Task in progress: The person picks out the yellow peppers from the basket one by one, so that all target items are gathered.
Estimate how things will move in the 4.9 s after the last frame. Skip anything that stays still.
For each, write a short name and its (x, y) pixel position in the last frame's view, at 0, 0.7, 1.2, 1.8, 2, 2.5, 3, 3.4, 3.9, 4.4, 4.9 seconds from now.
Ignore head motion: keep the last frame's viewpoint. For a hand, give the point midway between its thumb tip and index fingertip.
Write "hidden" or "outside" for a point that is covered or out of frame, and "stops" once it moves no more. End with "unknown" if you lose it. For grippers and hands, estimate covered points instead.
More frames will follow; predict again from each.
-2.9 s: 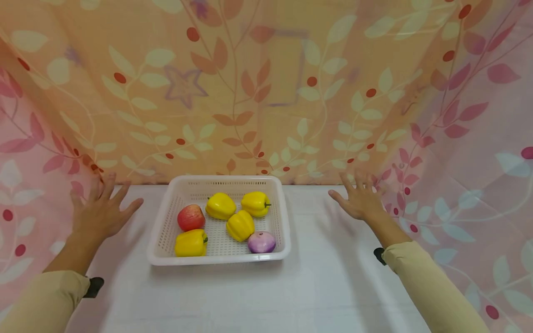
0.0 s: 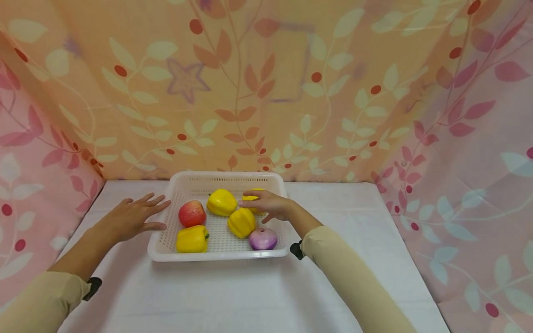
yellow bell pepper: (242, 223) (242, 223) (242, 223) (241, 223) (242, 221) (249, 199) (275, 181) (303, 174) (329, 188) (344, 202) (353, 208)
right hand: (239, 200) (233, 209) (232, 216) (233, 219) (234, 217) (243, 197) (271, 176) (301, 169) (327, 183) (342, 194) (352, 202)

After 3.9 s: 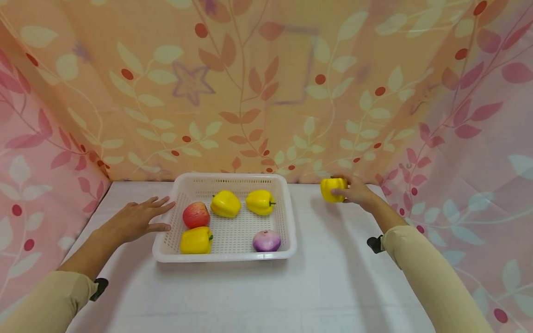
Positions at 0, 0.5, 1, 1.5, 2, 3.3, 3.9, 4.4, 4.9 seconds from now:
yellow bell pepper: (333, 190) (348, 204) (357, 210) stops
right hand: (331, 185) (346, 196) (356, 204) (361, 203) (363, 203) (324, 169) (281, 174) (261, 187) (255, 191)

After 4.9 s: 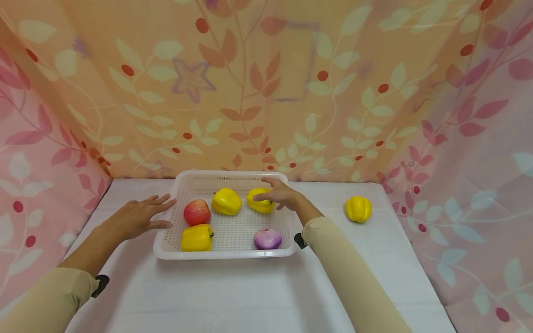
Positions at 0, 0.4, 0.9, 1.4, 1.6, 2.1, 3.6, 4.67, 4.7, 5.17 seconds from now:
yellow bell pepper: (261, 201) (261, 201) (260, 202) (260, 203) (258, 205) (262, 194) (327, 203) stops
right hand: (256, 189) (256, 192) (254, 197) (254, 199) (253, 200) (257, 190) (326, 198) (330, 196) (330, 196) (324, 182)

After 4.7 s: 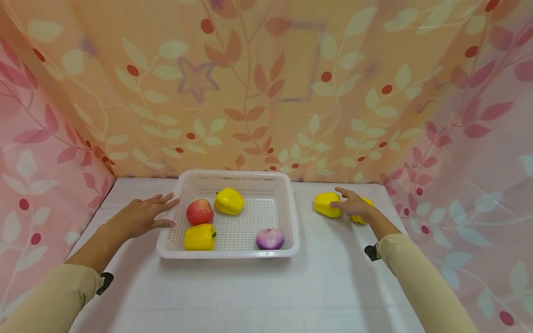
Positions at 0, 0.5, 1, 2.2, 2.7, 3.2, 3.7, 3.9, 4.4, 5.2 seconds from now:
yellow bell pepper: (200, 238) (200, 238) (200, 238) (200, 238) (200, 238) (200, 238) (200, 238) (199, 238) (200, 238) (212, 232)
right hand: (332, 196) (327, 183) (292, 178) (223, 223) (207, 231) (199, 235) (196, 237) (197, 238) (198, 237) (212, 227)

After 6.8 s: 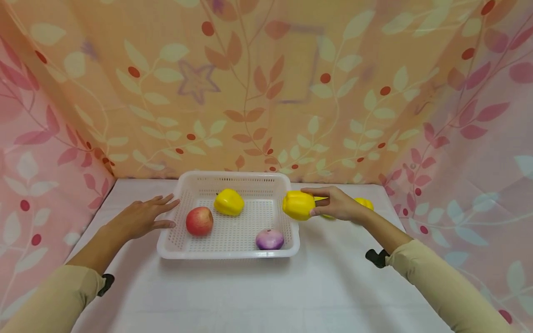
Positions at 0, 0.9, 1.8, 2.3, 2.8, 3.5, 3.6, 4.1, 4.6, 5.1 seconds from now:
yellow bell pepper: (298, 205) (341, 222) (360, 233) stops
right hand: (304, 202) (348, 220) (366, 231) (366, 231) (366, 231) (351, 189) (339, 177) (303, 165) (266, 177) (247, 188)

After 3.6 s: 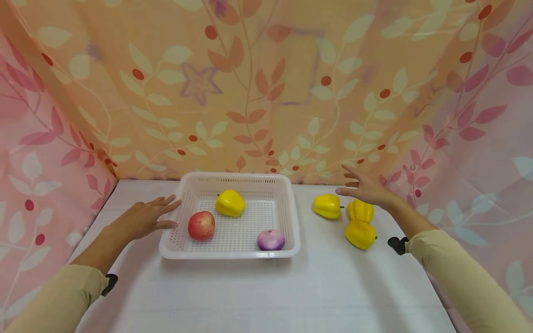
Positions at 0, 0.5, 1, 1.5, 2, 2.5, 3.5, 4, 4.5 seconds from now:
right hand: (339, 177) (303, 166) (267, 178) (248, 188) (241, 195) (231, 199) (224, 202) (224, 203) (228, 200)

